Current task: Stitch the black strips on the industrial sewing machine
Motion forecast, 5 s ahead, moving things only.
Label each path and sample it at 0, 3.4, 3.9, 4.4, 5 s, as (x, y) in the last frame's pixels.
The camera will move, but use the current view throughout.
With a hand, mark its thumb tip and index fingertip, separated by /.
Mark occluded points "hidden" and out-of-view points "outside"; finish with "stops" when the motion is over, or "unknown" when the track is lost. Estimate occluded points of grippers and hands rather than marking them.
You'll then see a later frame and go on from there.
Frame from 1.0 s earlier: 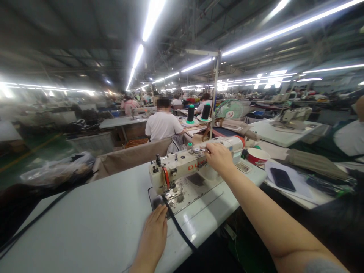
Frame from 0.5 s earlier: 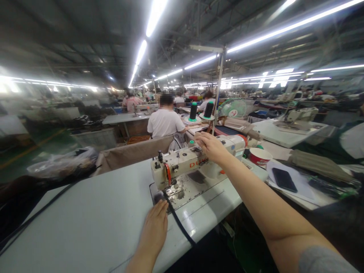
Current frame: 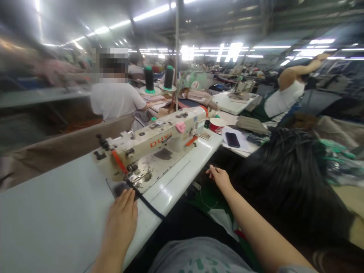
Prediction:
black fabric strip: (148, 204) hidden (98, 164) (88, 174) (91, 186)
black fabric strip: hidden (208, 158) (185, 169) (180, 169) (177, 167)
left hand: (135, 203)/(134, 190) (122, 177)/(127, 172) (123, 179)/(127, 174) (122, 185)/(124, 184) (126, 190)/(129, 186)
right hand: (210, 165)/(208, 172) (196, 171)/(200, 175) (180, 189)/(179, 189) (178, 188)/(178, 191) (177, 187)/(182, 193)

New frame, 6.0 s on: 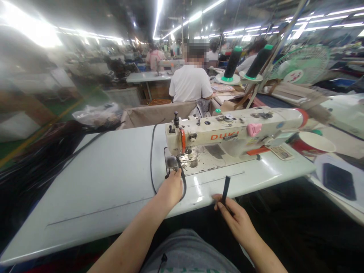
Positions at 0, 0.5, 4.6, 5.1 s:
black fabric strip: (152, 171) (158, 167) hidden hidden
black fabric strip: (226, 190) (214, 174) hidden hidden
left hand: (181, 181)/(182, 170) (188, 192)/(187, 174) unknown
right hand: (218, 202)/(212, 196) (230, 181)/(223, 170) unknown

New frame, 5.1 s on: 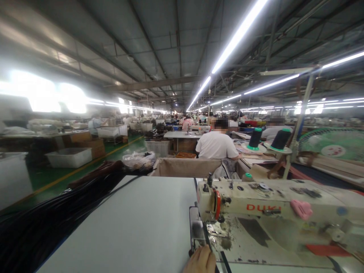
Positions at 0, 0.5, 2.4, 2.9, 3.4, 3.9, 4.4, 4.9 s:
black fabric strip: hidden (205, 233) hidden hidden (190, 191) (169, 206) (157, 221) (153, 221)
black fabric strip: hidden hidden (209, 253) (208, 252) (210, 249) (205, 241) stops
small metal thread snips: hidden hidden outside outside outside (195, 257) (176, 249) (198, 262)

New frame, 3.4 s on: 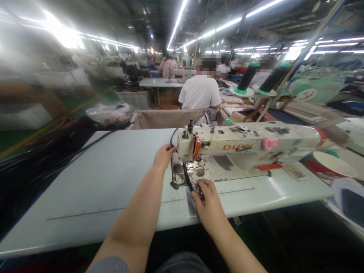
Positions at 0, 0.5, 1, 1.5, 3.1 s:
black fabric strip: (172, 140) (149, 154) (137, 168) (133, 169) hidden
small metal thread snips: (200, 191) (176, 186) (159, 184) (179, 188) hidden
left hand: (177, 147)/(175, 150) (158, 162)/(155, 163) (147, 187)/(146, 185) (138, 192)/(138, 189) outside
right hand: (196, 190)/(194, 181) (175, 181)/(171, 189) (160, 182)/(158, 192) (179, 187)/(182, 184) (190, 192)/(188, 181)

